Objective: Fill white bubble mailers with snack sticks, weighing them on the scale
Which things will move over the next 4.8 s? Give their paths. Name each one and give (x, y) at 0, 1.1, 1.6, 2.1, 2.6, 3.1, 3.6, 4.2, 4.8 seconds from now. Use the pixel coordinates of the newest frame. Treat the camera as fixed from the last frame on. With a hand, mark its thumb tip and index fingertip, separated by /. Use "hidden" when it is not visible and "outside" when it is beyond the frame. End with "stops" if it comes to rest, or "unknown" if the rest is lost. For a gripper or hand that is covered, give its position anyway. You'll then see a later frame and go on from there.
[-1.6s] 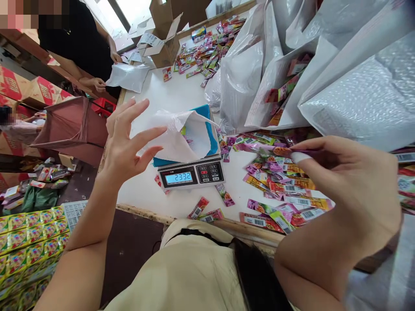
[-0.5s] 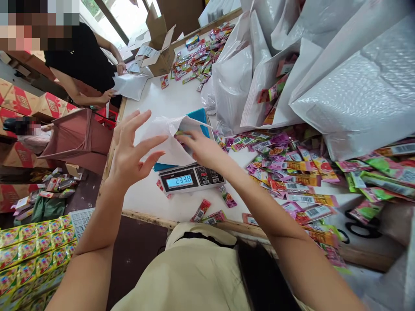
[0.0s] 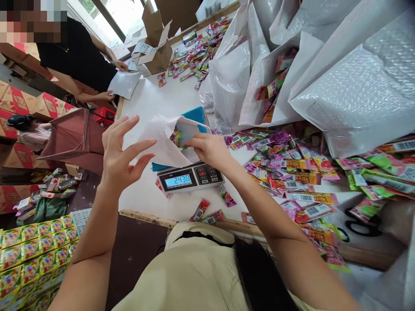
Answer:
white bubble mailer: (171, 141) (171, 141) (102, 109) (125, 105) (121, 80) stops
white bubble mailer: (360, 93) (360, 93) (360, 93) (360, 93) (366, 83) (211, 106) (169, 145) (178, 145) (178, 145)
left hand: (154, 157)/(155, 140) (178, 161)/(179, 143) (65, 92)/(60, 102) (130, 87)/(119, 89) (179, 150)/(179, 131) (180, 162)/(198, 149) (142, 139)/(142, 136) (136, 145)/(129, 138) (142, 145)/(135, 135)
right hand: (194, 143)/(181, 143) (298, 153)/(288, 142) (296, 154)/(290, 144) (308, 104)/(296, 95) outside unknown

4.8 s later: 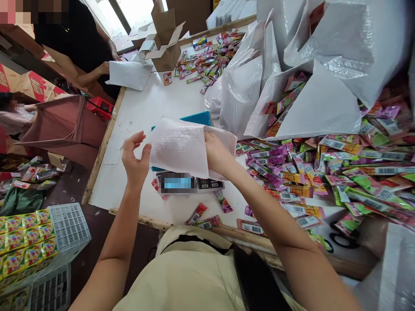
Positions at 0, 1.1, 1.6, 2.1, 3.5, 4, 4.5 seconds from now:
white bubble mailer: (185, 147) (128, 104) stops
white bubble mailer: hidden outside (337, 27) (195, 101) (180, 148) stops
left hand: (148, 143)/(141, 131) (131, 102)/(128, 102) (167, 111)/(160, 95) (150, 139)/(165, 131) (140, 138)/(128, 122) (148, 143)/(137, 127) (149, 148)/(139, 133)
right hand: (197, 149)/(185, 142) outside unknown

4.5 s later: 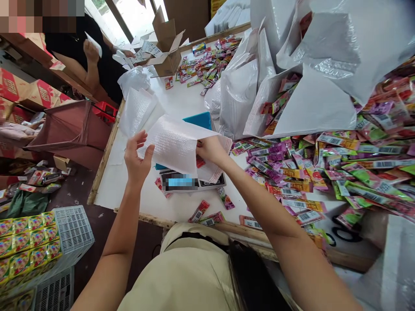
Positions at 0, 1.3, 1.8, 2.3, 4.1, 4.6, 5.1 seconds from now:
white bubble mailer: hidden hidden hidden hidden outside (301, 108) (168, 136)
purple snack stick: hidden hidden (224, 163) (203, 146) hidden hidden hidden
left hand: (153, 146)/(144, 132) (157, 154)/(150, 141) (182, 179)/(170, 157) (182, 178)/(172, 159) unknown
right hand: (193, 148)/(187, 148) (220, 169)/(211, 166) (240, 172)/(236, 170) (309, 180)/(303, 168) unknown

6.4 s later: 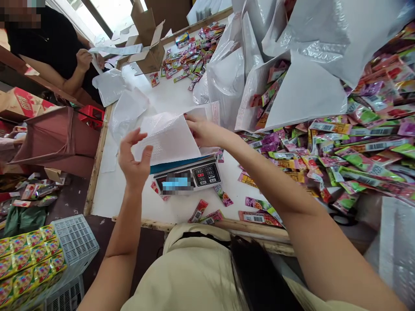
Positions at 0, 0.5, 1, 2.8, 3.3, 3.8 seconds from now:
white bubble mailer: (321, 33) (321, 33) (321, 33) (321, 33) (321, 33) (322, 3)
pink and orange snack sticks: hidden (202, 132) (227, 133) hidden hidden hidden
left hand: (152, 146)/(139, 130) (159, 150)/(154, 137) (155, 151)/(150, 140) (197, 158)/(185, 136) unknown
right hand: (190, 141)/(179, 131) (214, 135)/(209, 136) (241, 141)/(238, 137) unknown

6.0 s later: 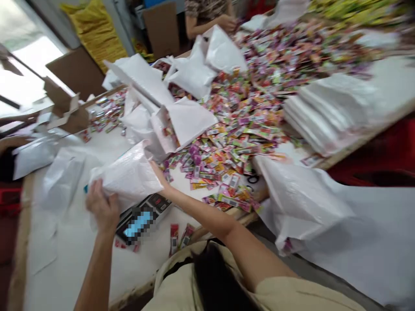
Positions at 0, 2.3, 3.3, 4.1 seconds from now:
white bubble mailer: (126, 175) (128, 181) (129, 179) (128, 185)
left hand: (111, 193)/(97, 179) (104, 194)/(88, 174) (107, 196)/(94, 176) (107, 201)/(94, 182)
right hand: (132, 178)/(138, 174) (137, 184)/(136, 181) (209, 170)/(208, 167) unknown

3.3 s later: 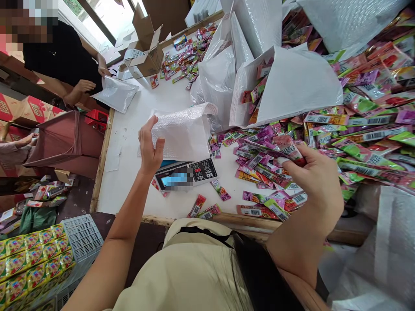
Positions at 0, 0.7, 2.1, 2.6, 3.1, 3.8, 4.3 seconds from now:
white bubble mailer: (183, 133) (179, 139) (175, 138) (107, 93) (122, 121) stops
white bubble mailer: (289, 88) (289, 88) (289, 88) (289, 88) (289, 88) outside (160, 149)
left hand: (164, 141)/(158, 117) (162, 146)/(156, 124) (189, 160)/(172, 138) (58, 87)/(59, 84) (125, 123)/(130, 128) (180, 144)/(215, 151) (136, 145)/(140, 147)

